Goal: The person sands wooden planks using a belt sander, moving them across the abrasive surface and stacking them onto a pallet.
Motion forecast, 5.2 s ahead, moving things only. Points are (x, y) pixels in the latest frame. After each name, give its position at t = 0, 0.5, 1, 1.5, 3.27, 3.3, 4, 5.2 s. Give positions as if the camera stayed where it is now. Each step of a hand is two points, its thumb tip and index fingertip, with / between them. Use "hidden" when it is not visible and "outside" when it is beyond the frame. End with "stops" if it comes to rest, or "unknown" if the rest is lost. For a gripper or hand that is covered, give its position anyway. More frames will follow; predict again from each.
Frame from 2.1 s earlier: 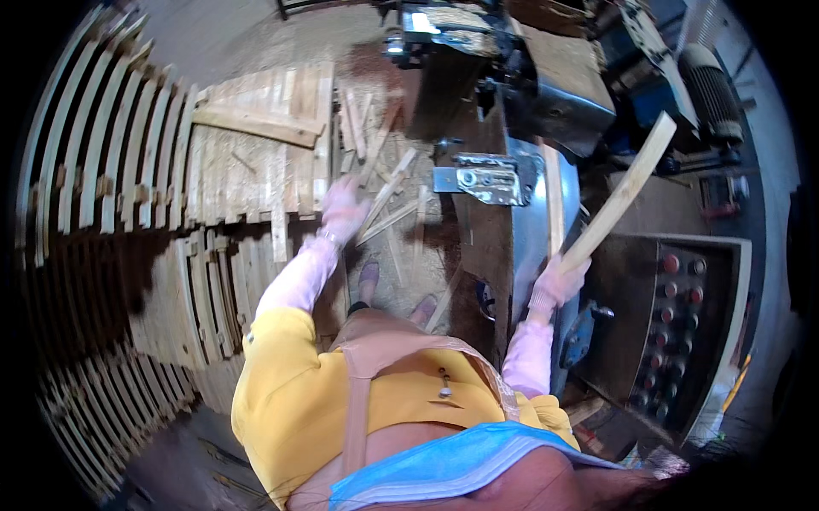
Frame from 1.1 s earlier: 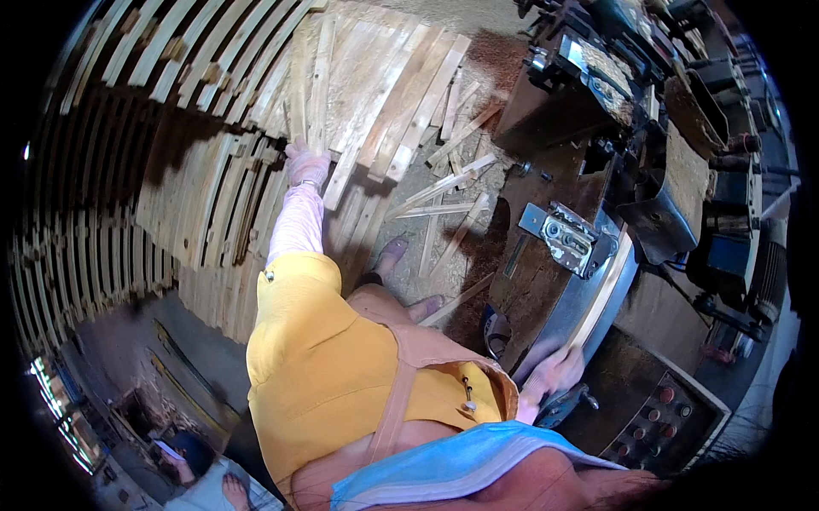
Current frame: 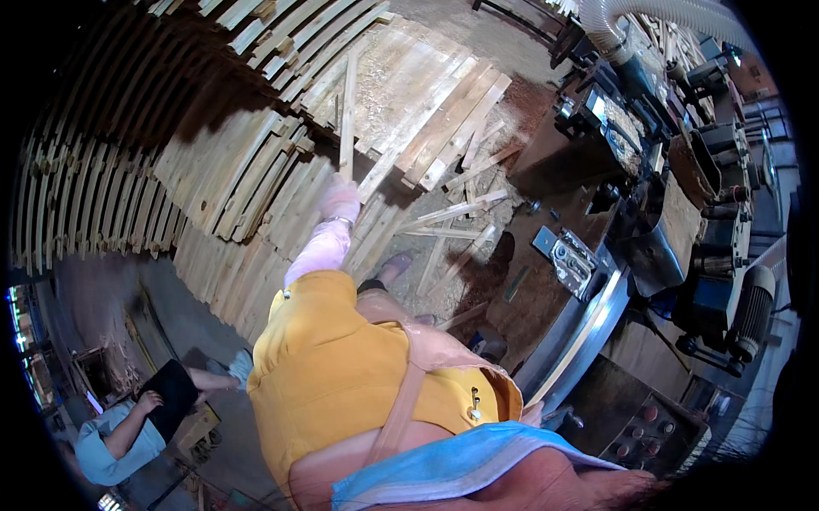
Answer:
pale wooden plank: (578, 339) (607, 302) (610, 296) hidden hidden hidden hidden hidden
pale wooden plank: (348, 115) (512, 137) (423, 127) (596, 238) hidden hidden hidden hidden
pale wooden plank: hidden hidden hidden hidden (631, 300) (622, 308) (598, 312) hidden
pair of wooden planks: hidden hidden hidden hidden (469, 135) (468, 134) (511, 152) (630, 315)
left hand: (350, 180)/(340, 181) (480, 196)/(468, 187) (413, 204)/(403, 194) (478, 230)/(467, 217) (462, 213)/(462, 188) (458, 200)/(458, 173) (483, 194)/(490, 193) (483, 224)/(484, 198)
right hand: (522, 406)/(542, 399) (582, 335)/(590, 334) (554, 295)/(563, 286) (548, 322)/(552, 312) (561, 349)/(583, 356) (551, 356)/(573, 361) (570, 343)/(584, 343) (556, 357)/(570, 363)

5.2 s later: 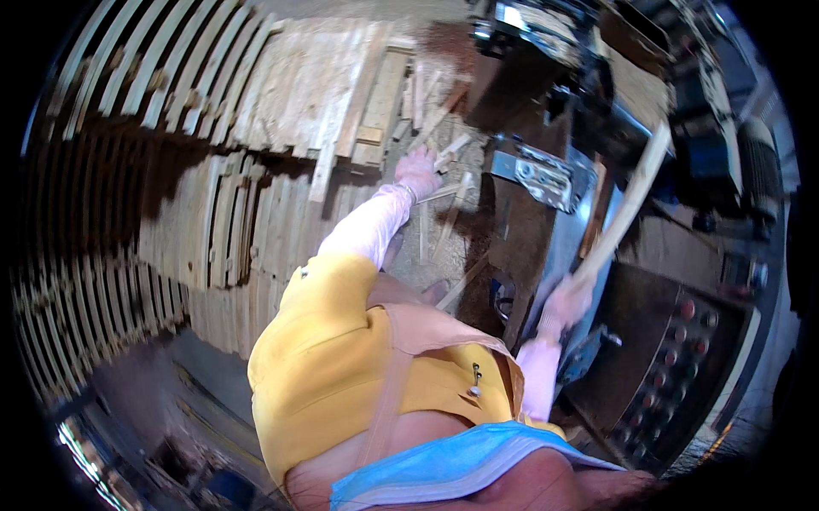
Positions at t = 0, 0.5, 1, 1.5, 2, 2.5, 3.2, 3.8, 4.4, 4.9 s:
pair of wooden planks: (627, 207) (583, 262) (593, 217) hidden hidden hidden hidden hidden hidden hidden
pair of wooden planks: (362, 89) (353, 95) (512, 107) (575, 312) (633, 177) (577, 279) (599, 195) hidden hidden hidden
pair of wooden planks: (334, 125) (334, 125) (334, 125) (334, 125) (353, 101) (358, 89) (559, 161) (639, 196) (565, 325) (594, 228)
pair of wooden planks: hidden hidden hidden hidden hidden hidden (323, 99) (323, 99) (330, 83) (383, 93)
left hand: (440, 176)/(431, 151) (352, 143)/(346, 122) (513, 253)/(512, 186) (367, 208)/(332, 199) (340, 162)/(304, 151) (341, 158)/(332, 136) (498, 308)/(516, 280) (457, 269)/(464, 242) (320, 145)/(304, 124) (390, 158)/(410, 148)
right hand: (569, 278)/(587, 278) (562, 322)/(577, 325) (528, 244)/(555, 212) (519, 378)/(544, 382) (582, 252)/(608, 252) (534, 361)/(554, 362) (512, 274)/(551, 257) (575, 270)/(597, 275) (522, 402)/(538, 408) (564, 275)/(583, 279)

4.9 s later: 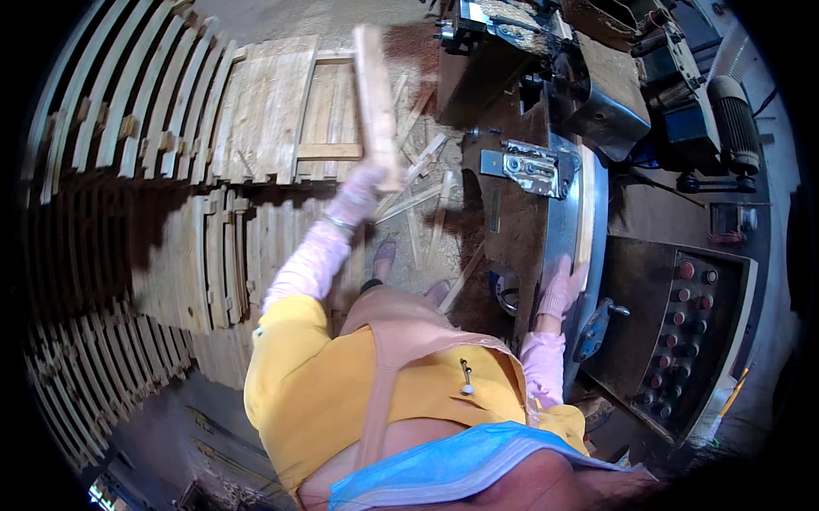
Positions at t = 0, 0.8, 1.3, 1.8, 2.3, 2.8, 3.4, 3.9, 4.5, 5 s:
pair of wooden planks: (376, 109) (603, 273) (581, 238) (584, 201) (592, 219) hidden hidden hidden hidden hidden
pair of wooden planks: (296, 109) (296, 109) (296, 109) (308, 103) (473, 107) (592, 203) (606, 154) (573, 292) (587, 204) (585, 156)
pair of wooden planks: hidden hidden hidden hidden hidden (283, 128) (283, 128) (273, 110) (380, 106) (563, 298)
left hand: (381, 171)/(398, 157) (437, 279)/(433, 250) (343, 167)/(334, 156) (319, 172)/(306, 164) (440, 223)/(451, 176) (523, 316)/(545, 289) (427, 253)/(421, 229) (288, 163)/(270, 148) (423, 197)/(423, 168) (486, 310)/(500, 278)
right hand: (564, 257)/(582, 257) (556, 333)/(580, 333) (552, 325)/(571, 315) (576, 266)/(580, 259) (570, 263)/(576, 253) (539, 301)/(562, 286) (575, 236)/(594, 230) (546, 373)/(565, 370) (550, 238)/(579, 233) (529, 368)/(558, 358)

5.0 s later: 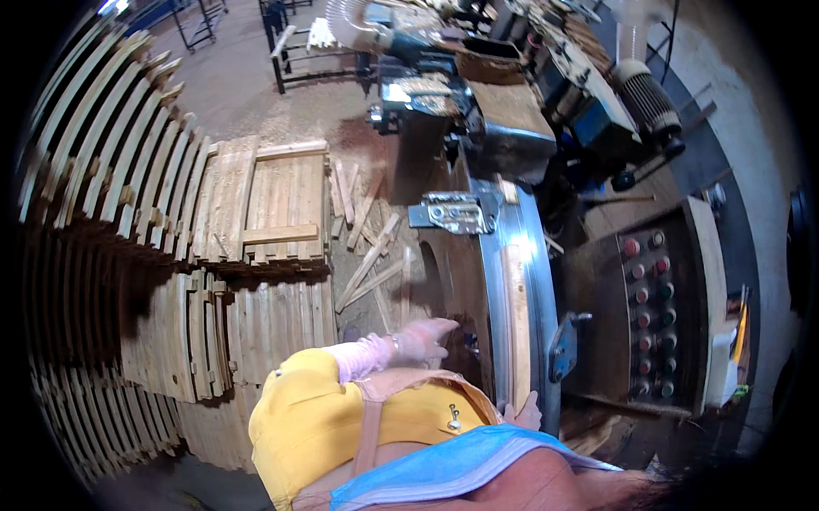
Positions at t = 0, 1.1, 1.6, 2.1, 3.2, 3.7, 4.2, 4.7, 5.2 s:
pair of wooden planks: (517, 326) (535, 285) (513, 222) hidden hidden hidden hidden hidden hidden
pair of wooden planks: (238, 198) (237, 192) (358, 145) (532, 314) (510, 242) (503, 215) hidden hidden hidden
pair of wooden slats: (279, 234) (279, 234) (279, 234) (279, 234) (296, 273) (409, 220) (534, 301) (536, 222) (535, 283)
left hand: (444, 353)/(454, 323) (246, 254)/(236, 235) (410, 268)/(404, 237) (421, 337)/(423, 314) (317, 288)/(315, 285) (400, 190)/(405, 187) (448, 280)/(438, 271) (349, 222)/(318, 215) (269, 229)/(240, 217)
right hand: (507, 406)/(535, 391) (528, 369)/(554, 367) (457, 275)/(481, 244) (515, 402)/(534, 390) (528, 329)/(541, 317) (463, 316)/(475, 275) (519, 387)/(539, 377) (519, 312)/(542, 301) (531, 374)/(554, 369)

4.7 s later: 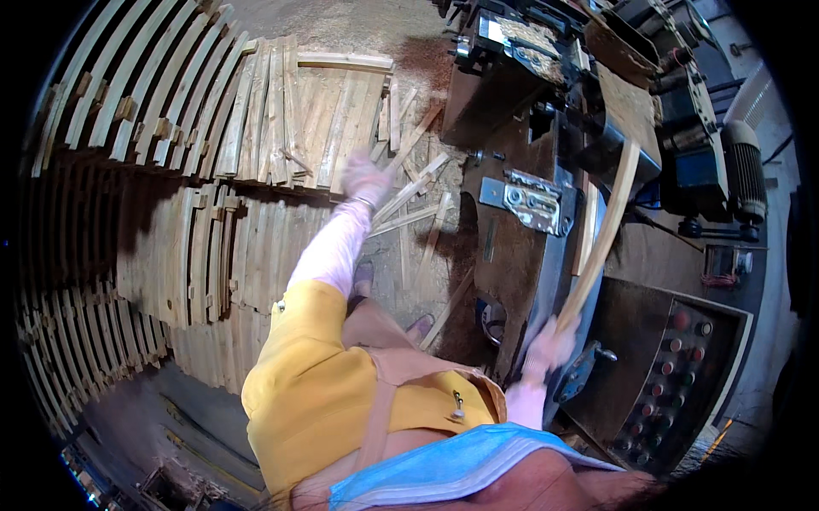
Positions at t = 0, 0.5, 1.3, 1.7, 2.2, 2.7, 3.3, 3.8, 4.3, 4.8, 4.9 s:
pair of wooden slats: (604, 236) (576, 291) (595, 204) hidden hidden hidden hidden hidden hidden hidden hidden
pair of wooden planks: (293, 105) (285, 97) (564, 271) (617, 258) (573, 285) (585, 256) hidden hidden hidden hidden hidden
pair of wooden planks: (275, 110) (271, 103) (544, 238) (519, 232) (486, 207) (475, 196) (583, 275) (621, 238) (581, 277) (580, 235) (581, 232)
pale wooden plank: hidden hidden hidden hidden hidden (254, 115) (254, 115) (254, 115) (246, 97) (286, 139) (296, 138)
pale wooden plank: hidden hidden hidden hidden hidden hidden hidden hidden (240, 107) (301, 150) (311, 151)
left hand: (396, 165)/(360, 148) (297, 153)/(264, 135) (503, 314)/(519, 287) (490, 304)/(497, 286) (469, 276)/(474, 260) (465, 264)/(466, 248) (533, 357)/(542, 333) (408, 244)/(393, 226) (272, 147)/(235, 134) (315, 179)/(307, 168) (326, 187)/(325, 176)
right hand: (554, 320)/(578, 316) (540, 381)/(562, 382) (510, 347)/(548, 327) (561, 322)/(584, 321) (531, 368)/(553, 359) (560, 306)/(576, 296) (519, 362)/(545, 346) (573, 304)/(595, 303) (538, 374)/(560, 374) (569, 290)/(585, 289) (562, 276)/(579, 272)

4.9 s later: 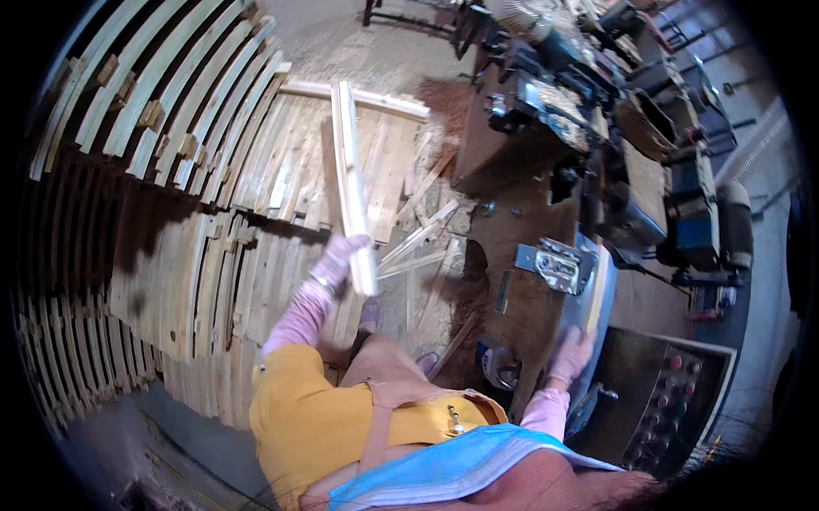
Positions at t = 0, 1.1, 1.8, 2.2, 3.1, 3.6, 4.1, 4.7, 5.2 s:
pale wooden plank: (353, 187) (642, 277) (578, 347) (607, 299) hidden hidden hidden hidden hidden
pale wooden plank: (346, 192) (548, 294) (381, 261) stops
pair of wooden slats: (361, 97) (361, 97) (359, 118) (408, 212) (627, 256) (575, 362) (635, 263) (575, 362) (602, 298)
pale wooden slat: hidden hidden (350, 156) (350, 156) (350, 156) (336, 144) (333, 159) (355, 197) (558, 252)
left hand: (366, 235)/(360, 221) (509, 318)/(500, 308) (343, 146)/(339, 127) (390, 282)/(378, 247) (454, 306)/(441, 288) (368, 206)/(327, 189) (345, 219)/(318, 204) (354, 248)/(352, 250) (499, 328)/(491, 297)
right hand: (576, 327)/(588, 323) (580, 324)/(595, 326) (544, 413)/(562, 409) (566, 320)/(584, 310) (589, 324)/(606, 319) (535, 431)/(555, 426) (589, 321)/(607, 321) (538, 420)/(558, 414) (549, 320)/(562, 303)

